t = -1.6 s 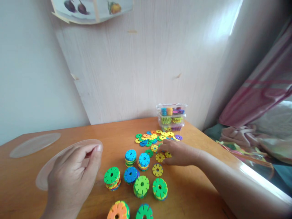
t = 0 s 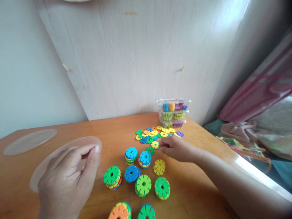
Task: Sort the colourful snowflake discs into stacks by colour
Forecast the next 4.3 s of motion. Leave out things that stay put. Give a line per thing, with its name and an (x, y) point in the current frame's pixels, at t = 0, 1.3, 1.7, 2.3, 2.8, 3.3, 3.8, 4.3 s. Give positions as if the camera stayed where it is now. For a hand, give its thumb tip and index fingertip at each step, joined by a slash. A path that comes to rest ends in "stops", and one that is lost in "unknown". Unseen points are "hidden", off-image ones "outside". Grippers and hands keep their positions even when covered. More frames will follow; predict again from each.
yellow snowflake disc: (155, 145) (161, 163) (159, 168) (159, 168) (159, 168) hidden hidden hidden
green snowflake disc: (150, 150) (150, 150) (150, 150) (150, 150) (159, 153) (160, 168) (160, 168) hidden
blue snowflake disc: hidden (158, 149) (158, 149) (158, 149) (160, 149) (162, 149) (162, 157) (161, 166)
right hand: (161, 150)/(161, 152) (160, 156)/(170, 158) (165, 169)/(167, 166) (153, 154)/(150, 149) (159, 147)/(166, 150) (165, 149)/(161, 147) (164, 143)/(167, 146) (162, 159)/(169, 160)

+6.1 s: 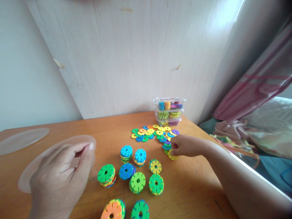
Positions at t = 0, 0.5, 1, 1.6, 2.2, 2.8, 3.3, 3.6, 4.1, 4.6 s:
yellow snowflake disc: (173, 156) (156, 168) (156, 168) (156, 168) (156, 168) (156, 168) hidden hidden hidden hidden
green snowflake disc: (168, 146) (168, 146) (168, 146) (167, 145) (166, 144) (159, 162) (156, 166) (156, 162) stops
blue snowflake disc: (166, 148) (166, 148) (165, 148) (166, 147) (165, 160) stops
right hand: (173, 155)/(178, 152) (161, 159)/(165, 162) (169, 155)/(163, 146) (170, 146)/(169, 143) (170, 141)/(173, 144) (162, 158)/(162, 161) (167, 175)/(148, 167) (164, 171)/(151, 164) (159, 176)/(150, 158) (169, 158)/(163, 151)

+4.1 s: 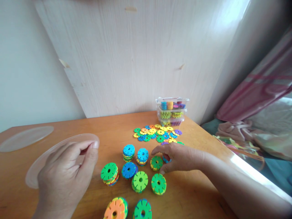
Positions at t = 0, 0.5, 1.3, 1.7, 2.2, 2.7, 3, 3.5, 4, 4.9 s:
blue snowflake disc: (166, 159) (166, 159) (163, 155) (157, 163) (157, 163) hidden hidden hidden hidden hidden
purple snowflake disc: (165, 144) (165, 144) (165, 144) (165, 144) (166, 142) (157, 163) stops
right hand: (161, 175)/(152, 158) (171, 159)/(166, 151) (164, 150)/(165, 152) (166, 147)/(167, 146) (167, 143)/(171, 145) (161, 161)/(160, 154) (166, 175)/(151, 160) (162, 175)/(152, 156) (174, 152)/(173, 145) (176, 153)/(173, 147)

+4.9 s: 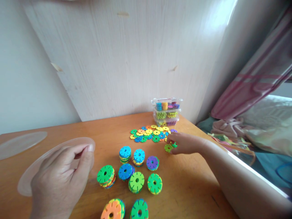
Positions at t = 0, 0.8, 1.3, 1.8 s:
lime green snowflake disc: (168, 148) (160, 149) (153, 161) (153, 161)
right hand: (172, 152)/(169, 146) (162, 147)/(162, 144) (167, 138)/(166, 137) (163, 141)/(160, 137)

